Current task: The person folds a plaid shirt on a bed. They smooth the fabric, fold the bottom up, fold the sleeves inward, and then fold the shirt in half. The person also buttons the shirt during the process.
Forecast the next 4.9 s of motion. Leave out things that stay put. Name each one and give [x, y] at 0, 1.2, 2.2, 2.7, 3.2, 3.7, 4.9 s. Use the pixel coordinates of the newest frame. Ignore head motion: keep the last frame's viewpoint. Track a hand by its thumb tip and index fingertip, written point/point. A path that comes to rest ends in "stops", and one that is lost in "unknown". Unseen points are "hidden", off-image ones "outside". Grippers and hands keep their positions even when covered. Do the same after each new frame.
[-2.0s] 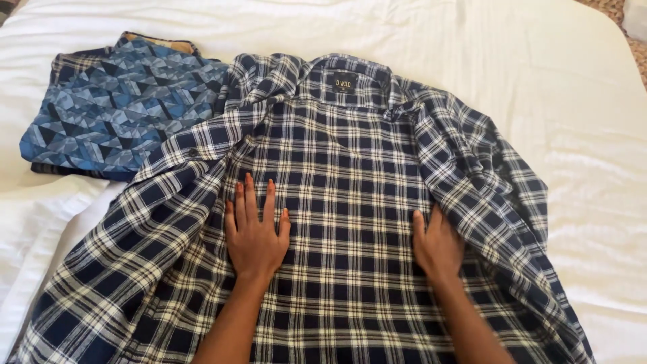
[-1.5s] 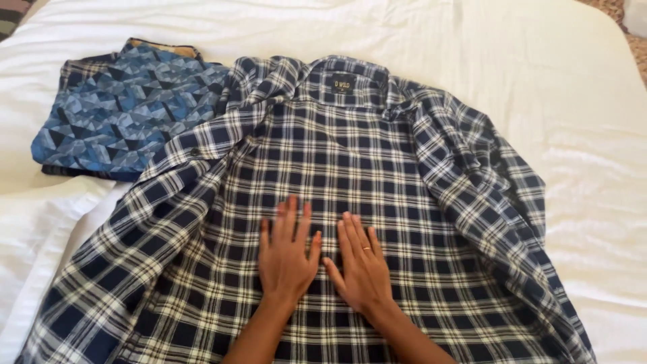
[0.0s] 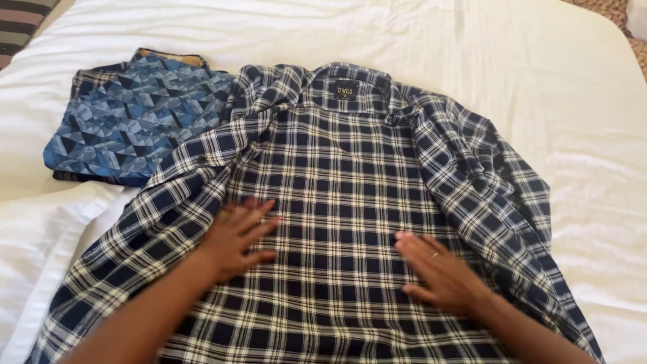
navy and white plaid shirt: [332, 227] [340, 186] stops
left hand: [275, 246]/[279, 206] [212, 54]/[188, 40] [316, 167]/[312, 135] [300, 160]/[287, 130] [266, 183]/[262, 147] [276, 159]/[268, 130] [325, 186]/[315, 166]
right hand: [403, 285]/[398, 239] [491, 124]/[499, 135] [402, 175]/[411, 151] [407, 180]/[414, 154] [430, 231]/[440, 196] [436, 191]/[451, 172] [322, 204]/[333, 178]

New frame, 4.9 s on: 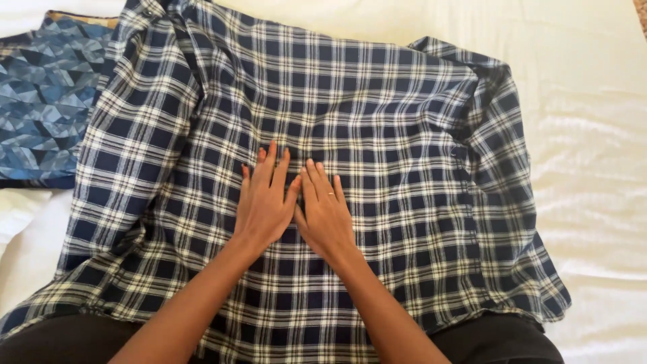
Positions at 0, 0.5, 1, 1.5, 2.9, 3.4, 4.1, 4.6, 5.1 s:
left hand: [296, 180]/[284, 156] [265, 169]/[247, 141] [241, 175]/[218, 145] [319, 208]/[300, 174] [283, 169]/[275, 140] [263, 163]/[238, 133] [323, 176]/[320, 146] [266, 180]/[245, 148] [314, 243]/[304, 200]
right hand: [294, 199]/[305, 169] [356, 175]/[390, 146] [409, 177]/[450, 163] [332, 213]/[351, 176] [354, 174]/[373, 143] [415, 175]/[448, 163] [345, 175]/[366, 143] [410, 189]/[448, 174] [321, 266]/[325, 220]

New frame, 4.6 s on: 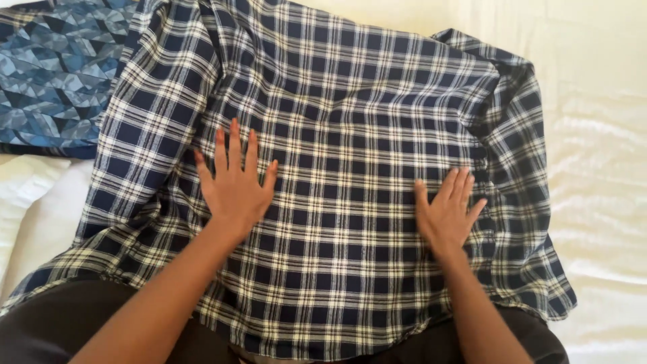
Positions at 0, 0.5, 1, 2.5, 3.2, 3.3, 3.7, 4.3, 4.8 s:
left hand: [276, 165]/[256, 132] [322, 230]/[313, 187] [260, 193]/[236, 150] [241, 156]/[220, 125] [246, 281]/[275, 220] [216, 275]/[249, 210] [227, 317]/[220, 301] [220, 243]/[192, 271] [230, 121]/[218, 115]
right hand: [420, 182]/[459, 169] [328, 254]/[334, 208] [409, 240]/[416, 195] [440, 178]/[471, 163] [384, 280]/[379, 228] [407, 271]/[403, 220] [414, 315]/[427, 317] [466, 290]/[460, 293] [458, 162]/[472, 164]

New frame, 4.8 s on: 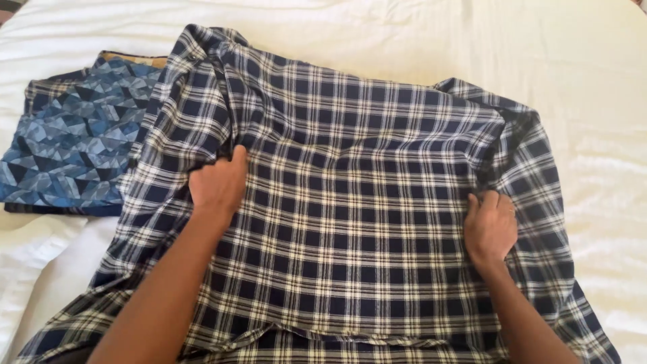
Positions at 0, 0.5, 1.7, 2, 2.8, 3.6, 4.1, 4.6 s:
navy and white plaid shirt: [336, 212] [339, 184] [337, 210] stops
left hand: [243, 164]/[231, 160] [252, 91]/[235, 86] [333, 273]/[326, 236] [337, 284]/[306, 224] [350, 266]/[344, 299] [310, 270]/[287, 327] [233, 213]/[213, 230] [340, 256]/[331, 215]
right hand: [468, 197]/[484, 199] [474, 128]/[491, 118] [335, 277]/[341, 245] [335, 284]/[346, 240] [416, 259]/[401, 265] [418, 312]/[406, 325] [469, 243]/[472, 258] [339, 263]/[353, 223]

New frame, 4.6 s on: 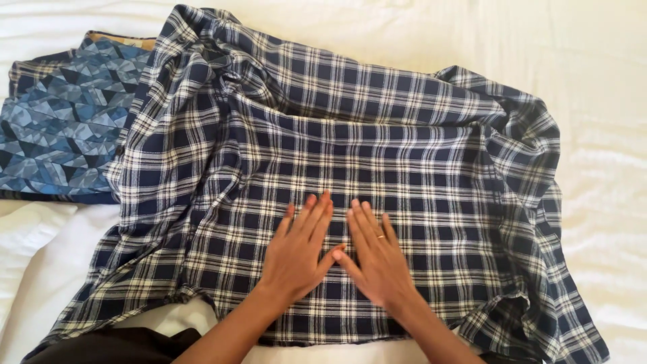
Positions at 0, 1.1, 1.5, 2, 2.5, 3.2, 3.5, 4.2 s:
navy and white plaid shirt: [337, 194] [338, 197] [337, 197] [331, 196] [331, 197] [331, 198] [331, 206] [338, 207]
left hand: [338, 243]/[329, 202] [250, 199]/[221, 166] [244, 216]/[205, 203] [215, 268]/[194, 250] [270, 213]/[223, 210] [235, 281]/[214, 278] [231, 320]/[202, 308] [247, 225]/[255, 158]
right hand: [337, 250]/[352, 210] [449, 200]/[466, 189] [462, 229]/[497, 222] [514, 279]/[508, 285] [453, 229]/[478, 232] [496, 257]/[494, 268] [479, 288]/[485, 292] [462, 214]/[479, 206]

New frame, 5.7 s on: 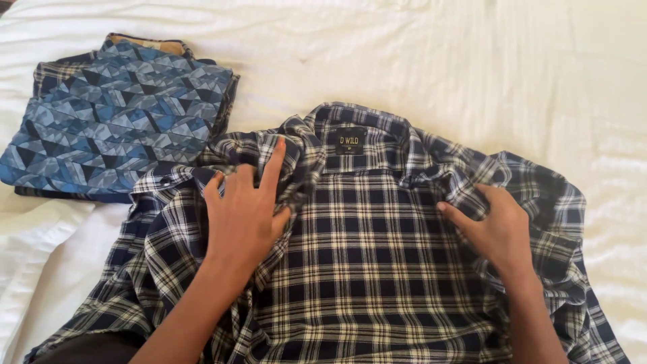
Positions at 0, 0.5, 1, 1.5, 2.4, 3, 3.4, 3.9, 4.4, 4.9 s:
navy and white plaid shirt: [354, 253] [357, 256] [356, 268] [354, 266] [357, 262] [357, 228] [354, 224] [360, 203] [355, 205] [348, 206]
left hand: [295, 209]/[273, 143] [275, 203]/[278, 157] [307, 223]/[241, 244] [300, 228]/[307, 184] [283, 275]/[285, 196] [285, 178]/[271, 114] [302, 231]/[262, 209] [246, 166]/[235, 126] [243, 236]/[190, 204] [195, 265]/[166, 229]
right hand: [444, 209]/[480, 189] [536, 186]/[540, 189] [449, 270]/[478, 259] [388, 234]/[397, 209] [413, 247]/[441, 223] [450, 192]/[465, 151] [440, 232]/[481, 221] [458, 202]/[470, 196] [488, 284]/[507, 301] [521, 277]/[545, 280]

